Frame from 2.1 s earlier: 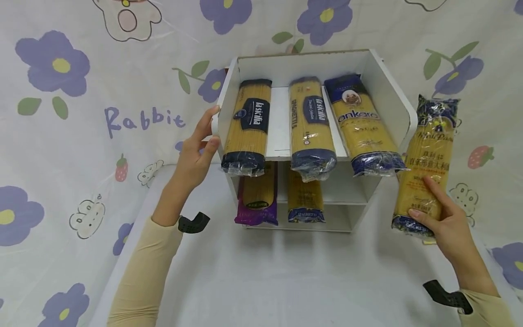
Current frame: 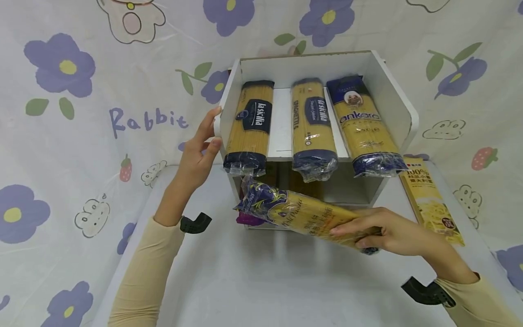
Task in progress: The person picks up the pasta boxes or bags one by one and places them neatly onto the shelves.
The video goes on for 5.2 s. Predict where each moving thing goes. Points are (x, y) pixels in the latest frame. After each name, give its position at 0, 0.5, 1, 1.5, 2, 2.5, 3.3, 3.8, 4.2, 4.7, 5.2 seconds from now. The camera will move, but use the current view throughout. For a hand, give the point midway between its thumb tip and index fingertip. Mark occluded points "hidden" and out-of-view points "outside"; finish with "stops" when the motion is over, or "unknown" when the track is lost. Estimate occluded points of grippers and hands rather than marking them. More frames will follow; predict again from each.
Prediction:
clear spaghetti bag with dark blue ends: (312, 216) (314, 218) (327, 208) (341, 207) (356, 202) (356, 203) (357, 203) (357, 203) (356, 198) (352, 189) (352, 185)
right hand: (340, 233) (338, 232) (339, 222) (340, 222) (347, 219) (349, 218) (369, 234) (367, 264) (363, 260) (352, 240) (350, 232)

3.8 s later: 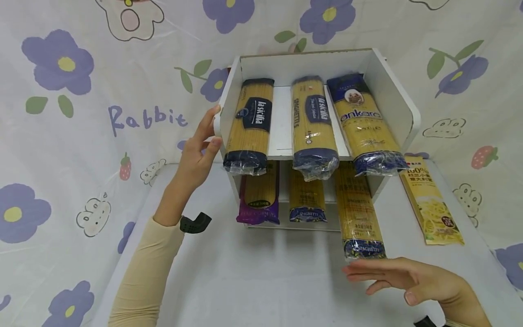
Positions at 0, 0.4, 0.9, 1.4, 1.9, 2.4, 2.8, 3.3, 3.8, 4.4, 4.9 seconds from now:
clear spaghetti bag with dark blue ends: (357, 202) (356, 197) (353, 188) stops
right hand: (367, 263) (363, 259) (352, 239) (351, 231) (351, 232) (394, 227) (435, 185) (430, 206) (421, 208) (412, 205) (415, 202)

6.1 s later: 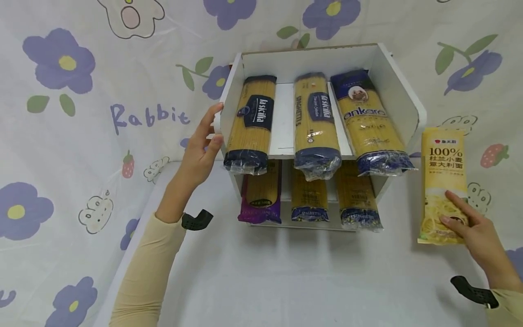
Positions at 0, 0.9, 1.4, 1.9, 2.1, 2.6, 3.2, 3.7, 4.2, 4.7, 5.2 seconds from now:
yellow pasta bag with 100% label: (445, 184) (475, 141) (494, 136) (484, 144) (469, 147) (383, 172) (322, 200) (304, 225) (301, 244) (304, 250) (310, 250)
right hand: (430, 202) (440, 185) (450, 190) (438, 205) (431, 213) (396, 224) (363, 229) (346, 239) (338, 249) stops

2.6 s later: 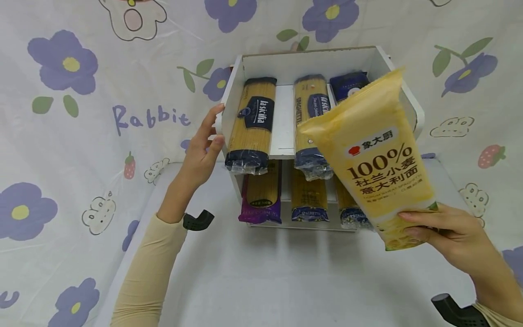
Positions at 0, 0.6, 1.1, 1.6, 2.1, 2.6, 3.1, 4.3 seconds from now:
yellow pasta bag with 100% label: (382, 170) (322, 199) (304, 224) (301, 243) (304, 248) (310, 249) (315, 243) (345, 241)
right hand: (395, 223) (363, 229) (345, 239) (338, 249) (337, 251) (336, 251) (336, 249) (345, 247)

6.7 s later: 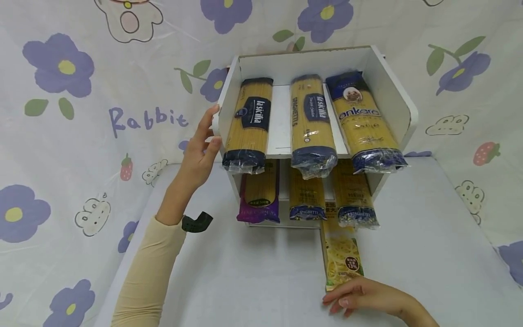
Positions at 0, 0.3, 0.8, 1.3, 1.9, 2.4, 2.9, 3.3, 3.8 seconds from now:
yellow pasta bag with 100% label: (340, 238) (340, 236) (339, 229) (338, 228) (336, 228) (337, 230) stops
right hand: (330, 284) (324, 281) (321, 275) (321, 270) (319, 261) (321, 254) (324, 248) (323, 247) (326, 249)

